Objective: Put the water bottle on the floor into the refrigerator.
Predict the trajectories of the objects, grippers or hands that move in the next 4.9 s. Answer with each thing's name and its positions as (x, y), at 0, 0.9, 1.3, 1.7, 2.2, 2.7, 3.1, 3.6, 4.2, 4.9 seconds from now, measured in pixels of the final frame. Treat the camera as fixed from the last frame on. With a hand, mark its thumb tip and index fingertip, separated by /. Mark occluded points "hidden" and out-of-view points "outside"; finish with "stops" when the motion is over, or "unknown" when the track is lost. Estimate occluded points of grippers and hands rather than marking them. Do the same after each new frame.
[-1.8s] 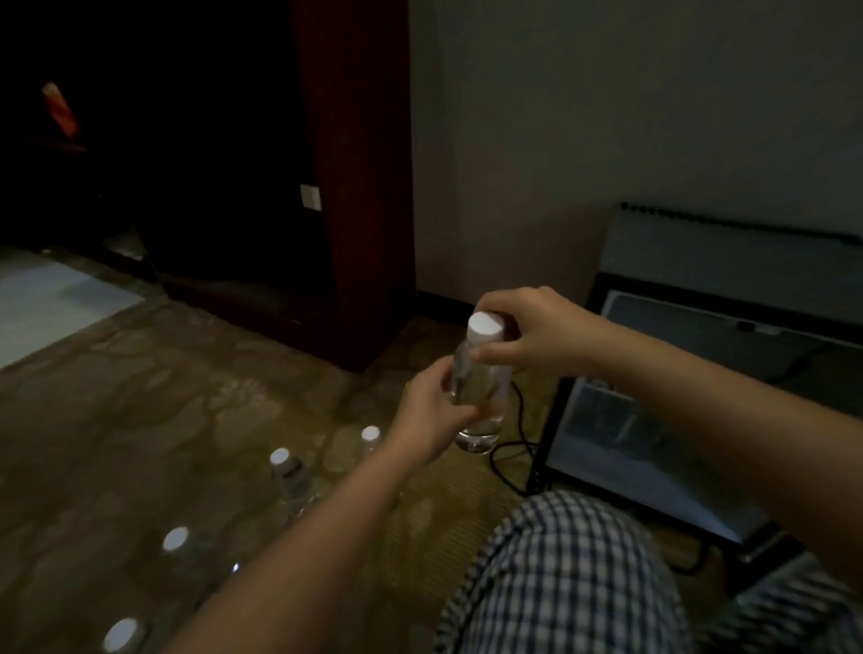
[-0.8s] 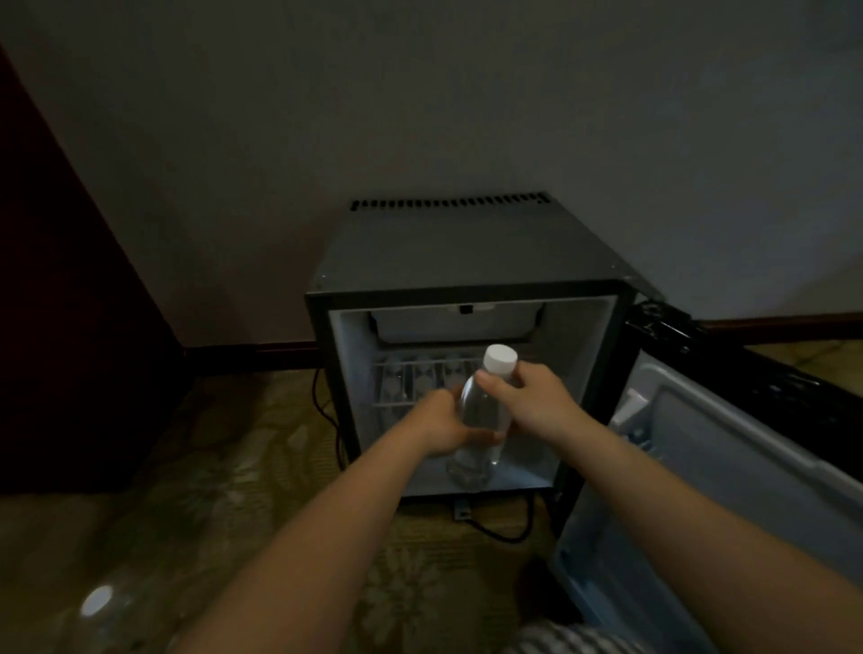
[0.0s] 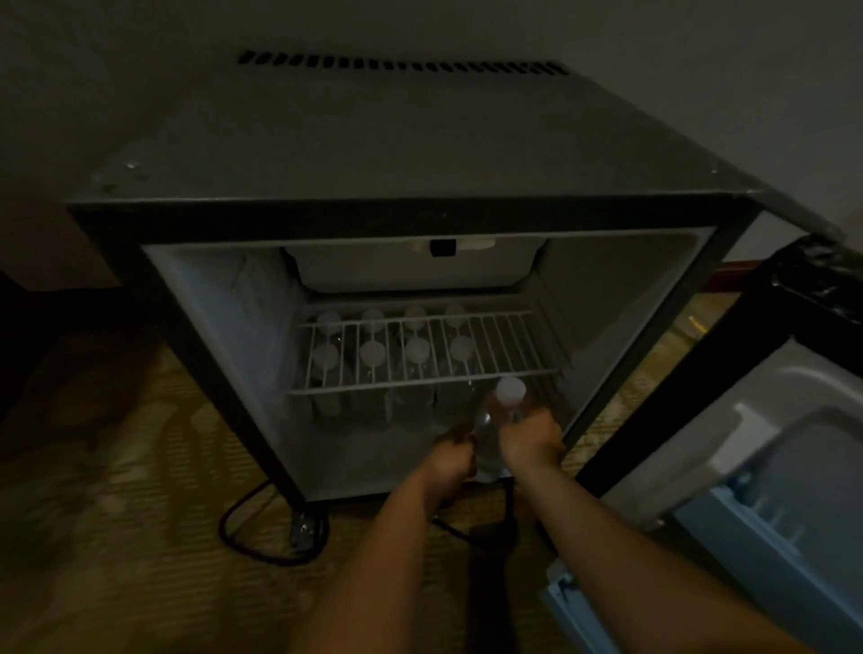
clear water bottle with white cap: (496, 429) hidden hidden (494, 331) stops

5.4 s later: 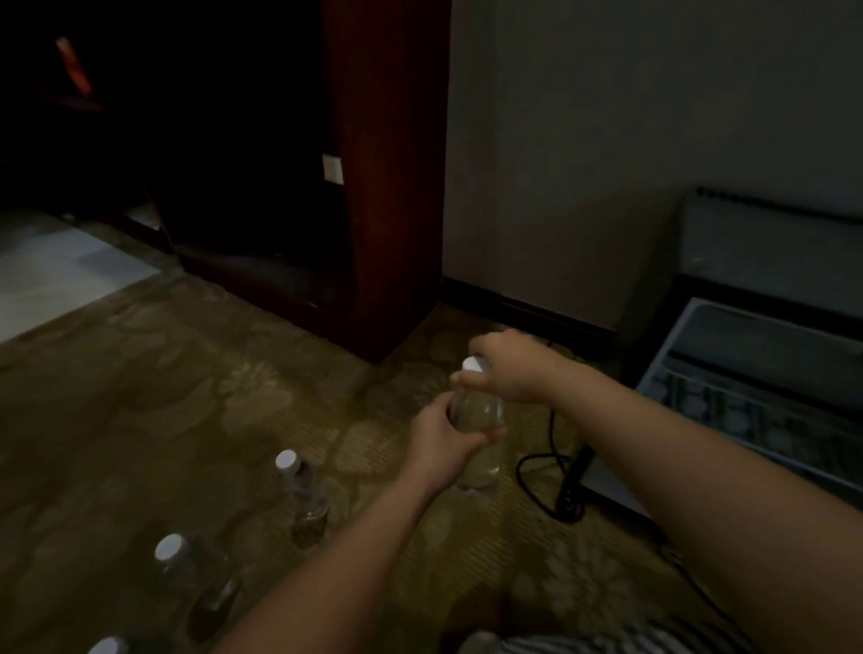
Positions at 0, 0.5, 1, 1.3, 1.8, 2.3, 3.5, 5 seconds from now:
clear water bottle with white cap: (476, 425) (733, 398) outside (836, 506) (784, 514) (786, 514) (815, 482) hidden
left hand: (505, 431)/(483, 401) (808, 398)/(753, 352) outside outside/(852, 470) (781, 517)/(776, 507) (764, 495)/(772, 507) (781, 518)/(775, 526) (229, 551)/(235, 533)
right hand: (447, 375)/(472, 372) (733, 322)/(759, 317) outside (852, 452)/(860, 453) (796, 491)/(799, 492) (793, 493)/(805, 496) (801, 522)/(792, 524) (337, 554)/(342, 526)

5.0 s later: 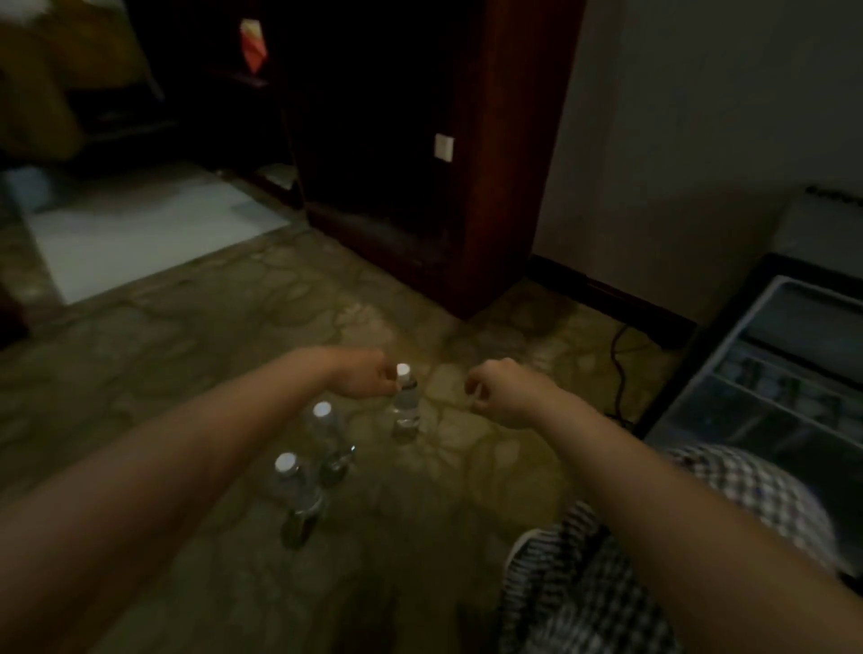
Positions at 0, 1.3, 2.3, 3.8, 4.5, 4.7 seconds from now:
clear water bottle with white cap: (298, 490) (295, 488) (476, 409) (839, 361) (788, 331) (779, 327)
left hand: (400, 387)/(394, 386) (316, 500)/(297, 471) (490, 436)/(485, 401) (825, 387)/(805, 359) (757, 365)/(750, 343) (753, 350)/(735, 330)
right hand: (464, 402)/(464, 393) (323, 482)/(322, 458) (468, 390)/(476, 376) (822, 335)/(823, 339) (783, 318)/(787, 327) (769, 313)/(796, 313)

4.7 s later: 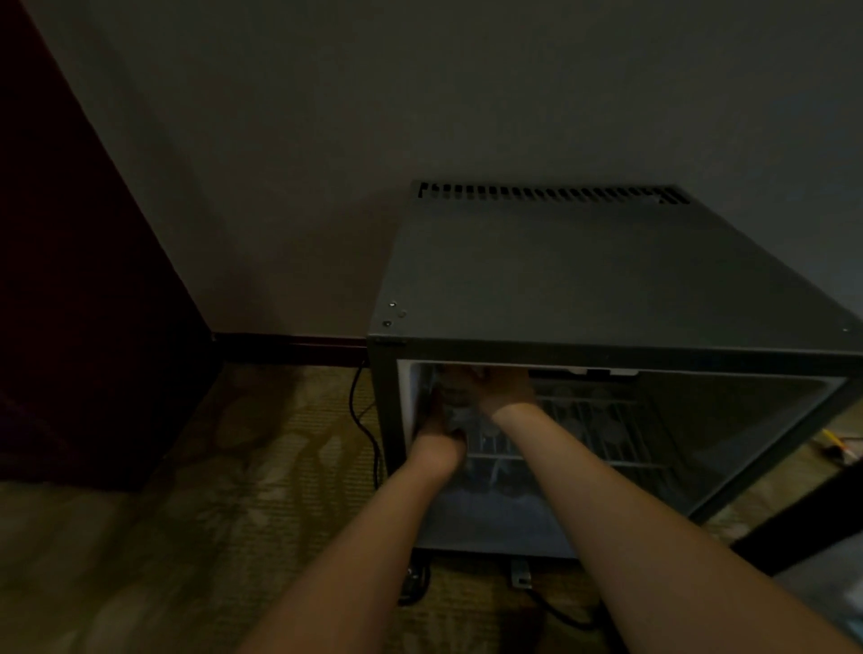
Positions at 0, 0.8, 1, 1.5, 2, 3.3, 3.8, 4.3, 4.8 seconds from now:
clear water bottle with white cap: outside outside outside outside outside outside outside outside (564, 484)
left hand: (457, 410)/(435, 382) (424, 515)/(414, 521) (332, 569)/(327, 557) outside outside outside outside outside/(310, 642) (614, 499)/(544, 429)
right hand: (449, 363)/(478, 340) (475, 483)/(475, 486) (411, 547)/(412, 527) outside outside outside outside outside/(185, 585) (554, 419)/(553, 376)

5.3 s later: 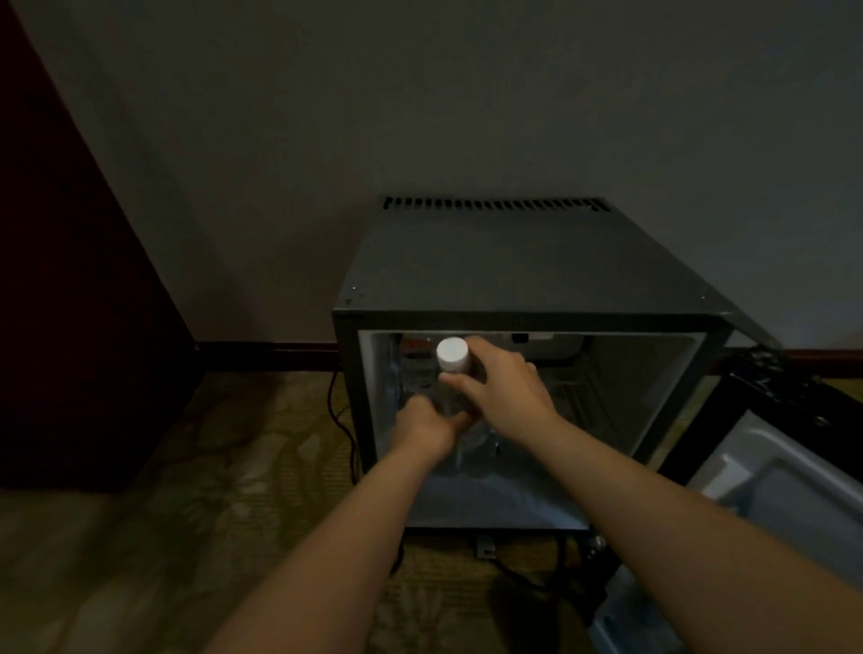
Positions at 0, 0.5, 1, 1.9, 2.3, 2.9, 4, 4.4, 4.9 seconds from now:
clear water bottle with white cap: (461, 405) (471, 379) (463, 373) (470, 364) stops
left hand: (473, 409)/(456, 406) (475, 405)/(468, 380) (470, 387)/(459, 367) (292, 481)/(285, 471) outside outside outside outside outside/(58, 561)
right hand: (440, 374)/(447, 352) (473, 348)/(487, 350) (460, 340)/(474, 329) (355, 466)/(362, 466) outside outside outside outside outside

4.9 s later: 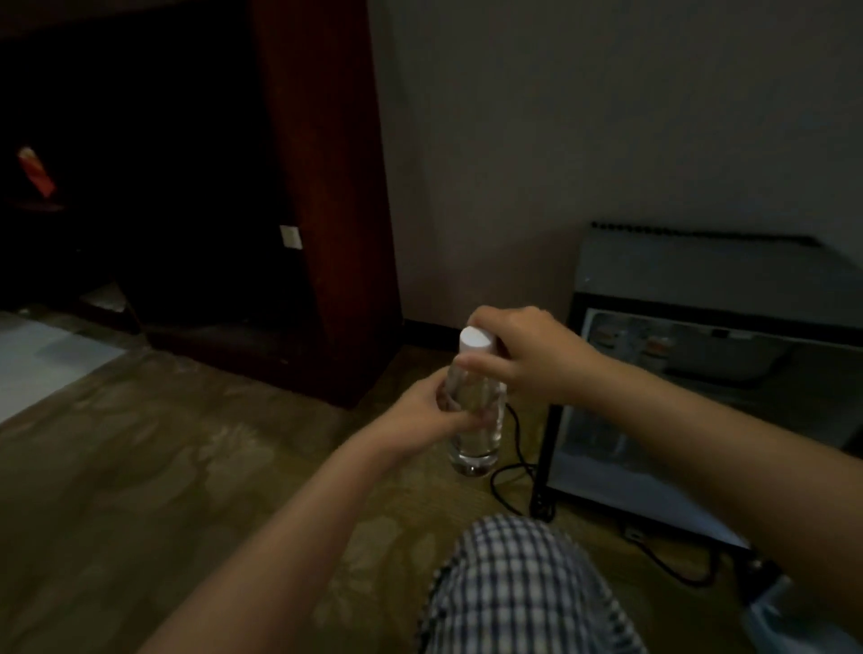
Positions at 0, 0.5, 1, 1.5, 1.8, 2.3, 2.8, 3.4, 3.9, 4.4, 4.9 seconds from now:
clear water bottle with white cap: (475, 402) (689, 374) (724, 393) (720, 385) (711, 377) (698, 376) (704, 367) (704, 367) (704, 367) hidden hidden
left hand: (498, 412)/(491, 367) (719, 394)/(689, 359) (741, 410)/(733, 376) (727, 411)/(709, 388) (714, 401)/(701, 379) (704, 389)/(689, 379) (695, 403)/(696, 414) outside outside unknown
right hand: (450, 355)/(467, 347) (683, 306)/(697, 308) (722, 383)/(725, 348) (713, 382)/(724, 364) (697, 363)/(710, 353) (684, 346)/(706, 337) (721, 393)/(718, 391) outside outside unknown

